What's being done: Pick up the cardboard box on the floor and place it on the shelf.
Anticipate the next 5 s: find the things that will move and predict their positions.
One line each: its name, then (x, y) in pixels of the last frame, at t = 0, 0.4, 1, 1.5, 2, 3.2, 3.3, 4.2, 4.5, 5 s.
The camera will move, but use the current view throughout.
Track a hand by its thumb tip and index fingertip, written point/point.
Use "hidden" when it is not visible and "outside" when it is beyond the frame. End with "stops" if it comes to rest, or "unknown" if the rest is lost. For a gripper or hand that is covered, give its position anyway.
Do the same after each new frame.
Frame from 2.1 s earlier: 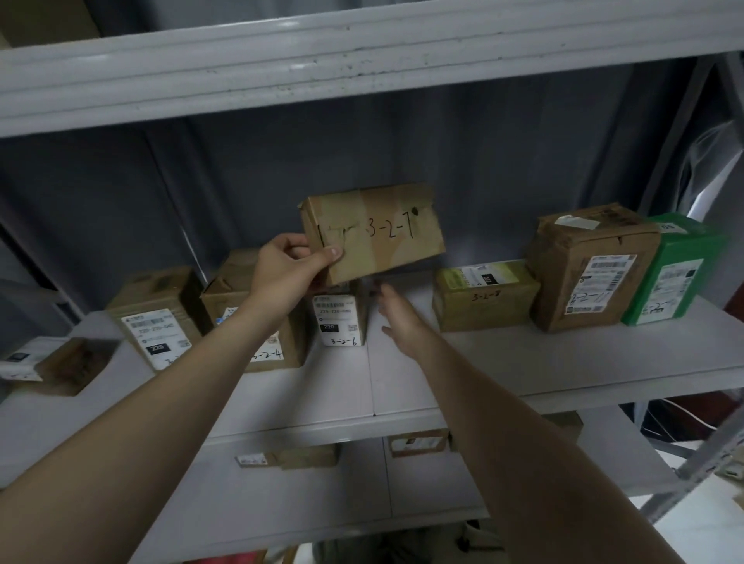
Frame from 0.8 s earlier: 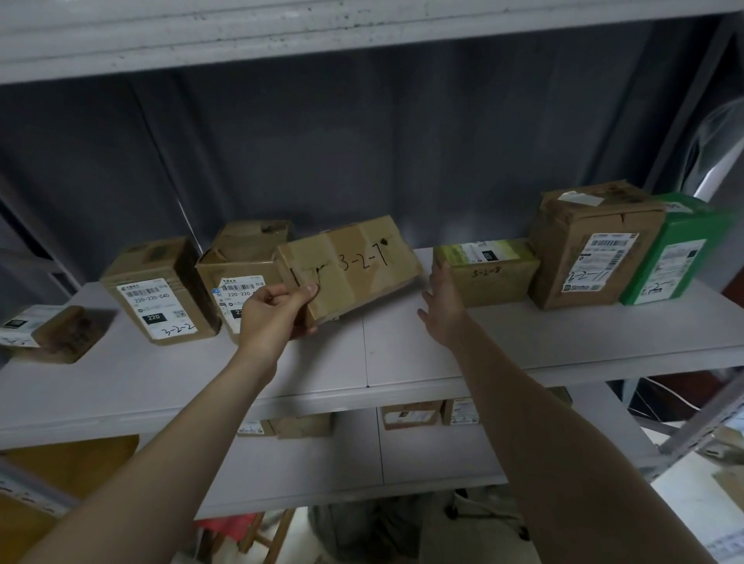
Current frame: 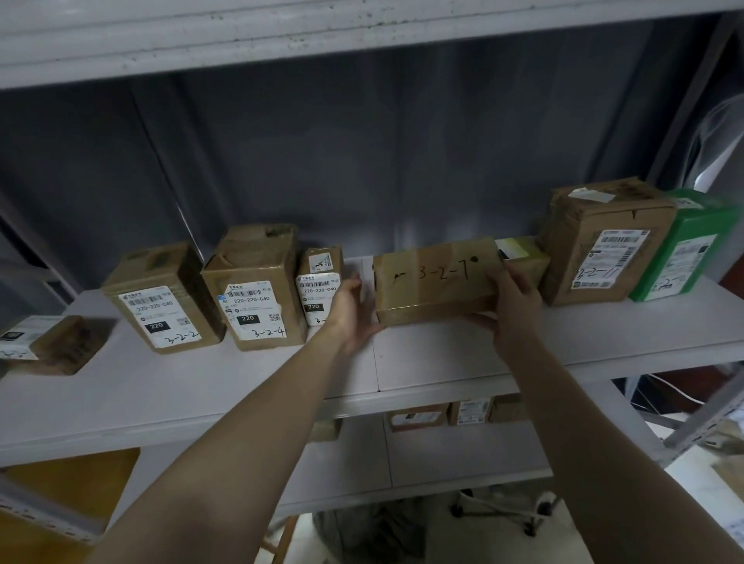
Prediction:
flat cardboard box marked 3-2-7: (439, 280) (426, 288) (392, 307) (394, 325) (394, 297) hidden hidden hidden hidden hidden
left hand: (358, 280)/(366, 276) (351, 270)/(373, 282) (326, 314)/(333, 310) (333, 323)/(341, 322) (317, 326)/(324, 326) outside outside outside outside outside
right hand: (490, 272)/(495, 266) (476, 277)/(480, 269) (435, 293)/(433, 293) (397, 315)/(391, 333) (380, 312)/(378, 325) outside outside outside outside outside

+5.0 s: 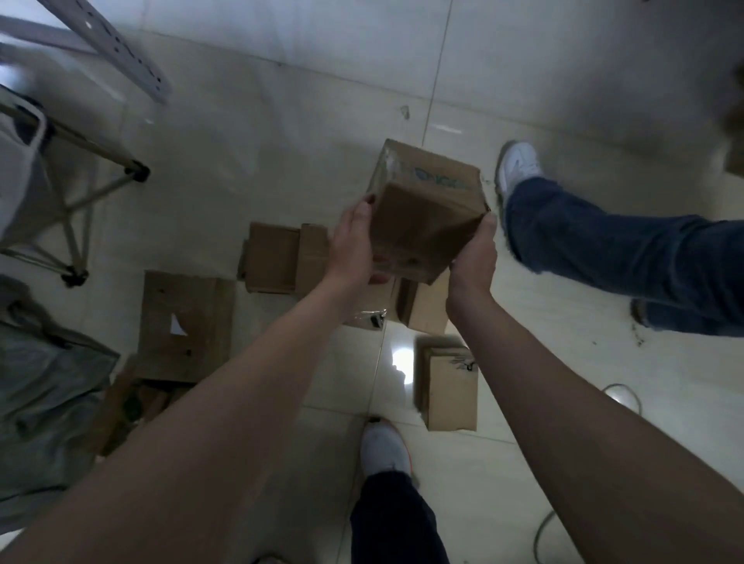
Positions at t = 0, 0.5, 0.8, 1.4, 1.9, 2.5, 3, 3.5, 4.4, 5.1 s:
cardboard box with white label marked 3-1-6: (425, 210) (179, 259) hidden hidden hidden hidden hidden hidden hidden hidden
left hand: (364, 201)/(373, 198) (78, 355)/(84, 343) unknown
right hand: (489, 217)/(470, 220) (288, 297)/(298, 275) unknown

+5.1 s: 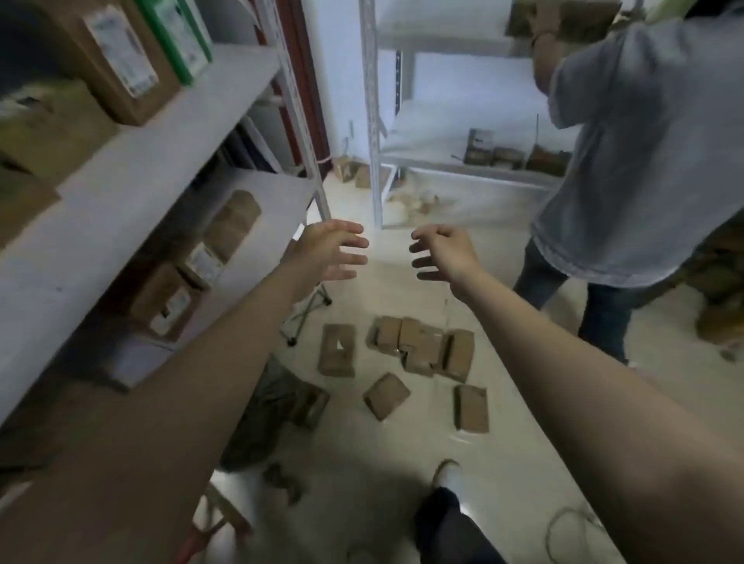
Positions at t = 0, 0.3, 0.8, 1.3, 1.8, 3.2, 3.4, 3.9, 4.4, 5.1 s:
cardboard box with 15H label marked 3-3-2: (386, 397) (386, 397) (386, 397) (394, 398) (388, 357) (222, 108) (44, 170) outside outside outside
left hand: (351, 236)/(360, 235) (399, 331)/(404, 328) (384, 390)/(380, 385) (384, 391)/(382, 394) (380, 348)/(369, 349) (167, 112)/(121, 109) outside outside outside outside
right hand: (421, 238)/(411, 241) (460, 325)/(454, 328) (407, 396)/(405, 394) (391, 390)/(407, 399) (397, 347)/(393, 356) (275, 59)/(262, 69) (111, 78)/(97, 97) outside outside outside

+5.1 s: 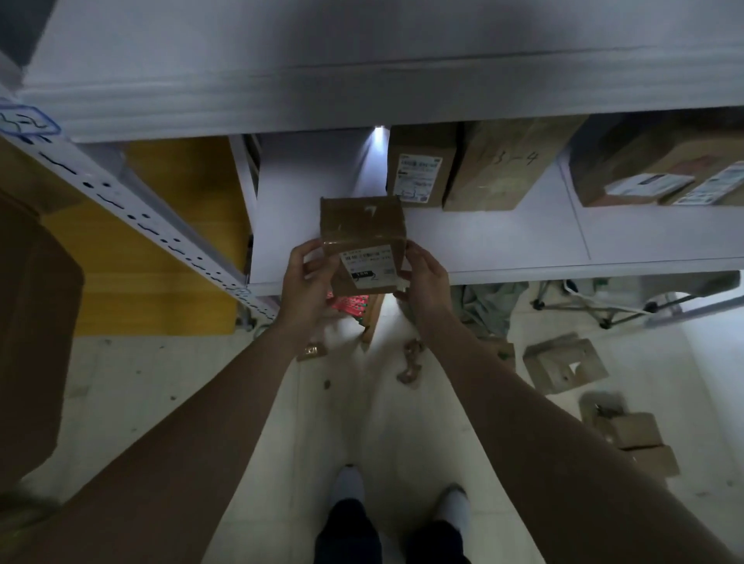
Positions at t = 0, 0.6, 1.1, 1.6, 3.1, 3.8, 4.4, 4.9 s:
cardboard box with 15H label marked 3-3-2: (364, 244) (357, 208) (356, 183) (354, 155) (351, 152) (358, 186) stops
left hand: (338, 254)/(324, 242) (307, 225)/(290, 206) (296, 230)/(292, 214) (302, 244)/(309, 232) (321, 172)/(331, 170) (435, 277)/(437, 279) (516, 376)/(514, 375) (492, 352)/(487, 338)
right hand: (408, 254)/(391, 247) (373, 239)/(388, 237) (342, 215)/(359, 218) (371, 194)/(367, 193) (361, 167)/(351, 172) (507, 295)/(489, 300) (560, 423)/(545, 421) (507, 373)/(500, 377)

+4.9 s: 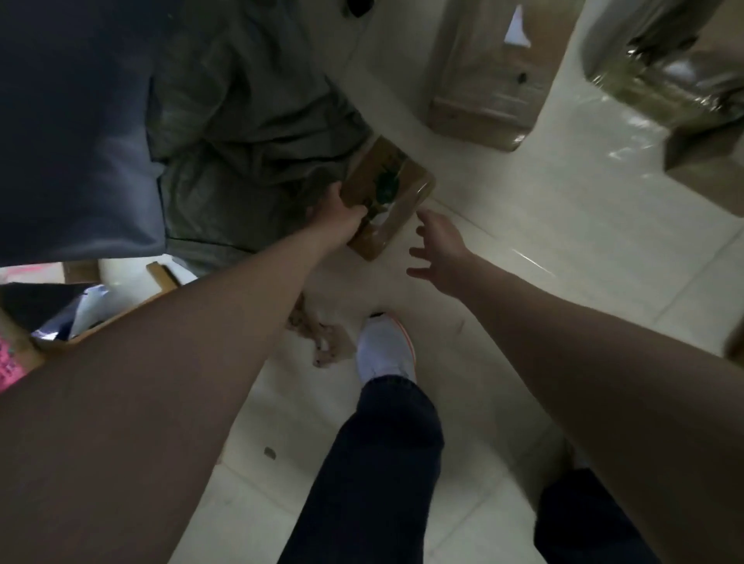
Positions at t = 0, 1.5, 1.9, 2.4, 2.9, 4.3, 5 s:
cardboard box with green tape marked 3-3-1: (385, 195) hidden hidden hidden hidden hidden outside

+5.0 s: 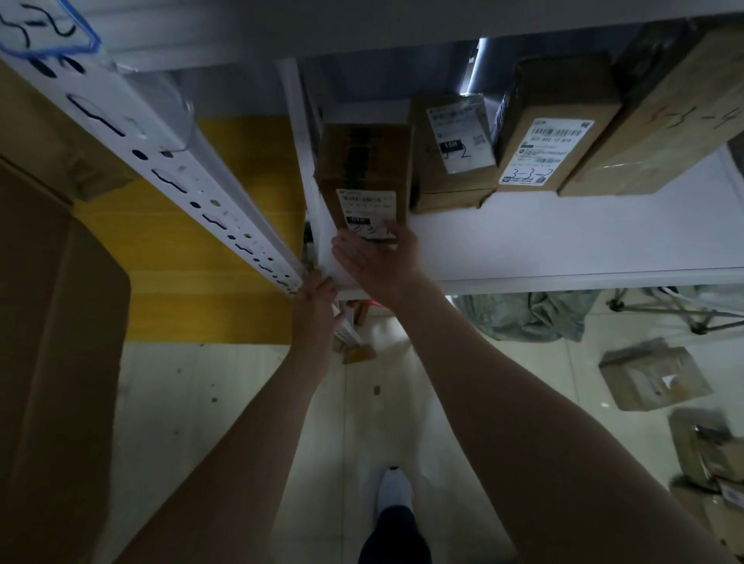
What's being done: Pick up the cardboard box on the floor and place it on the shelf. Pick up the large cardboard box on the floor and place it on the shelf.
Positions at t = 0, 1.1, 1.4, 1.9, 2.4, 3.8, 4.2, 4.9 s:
large taped cardboard box with 220 label: (654, 377) (654, 377) (654, 377) (654, 377) (674, 384) hidden hidden hidden
left hand: (325, 289)/(331, 275) (662, 367)/(664, 365) outside (675, 388)/(656, 367) (668, 353)/(659, 364) unknown
right hand: (379, 225)/(356, 232) (734, 446)/(717, 439) outside (724, 435)/(705, 432) (702, 394)/(687, 401) unknown

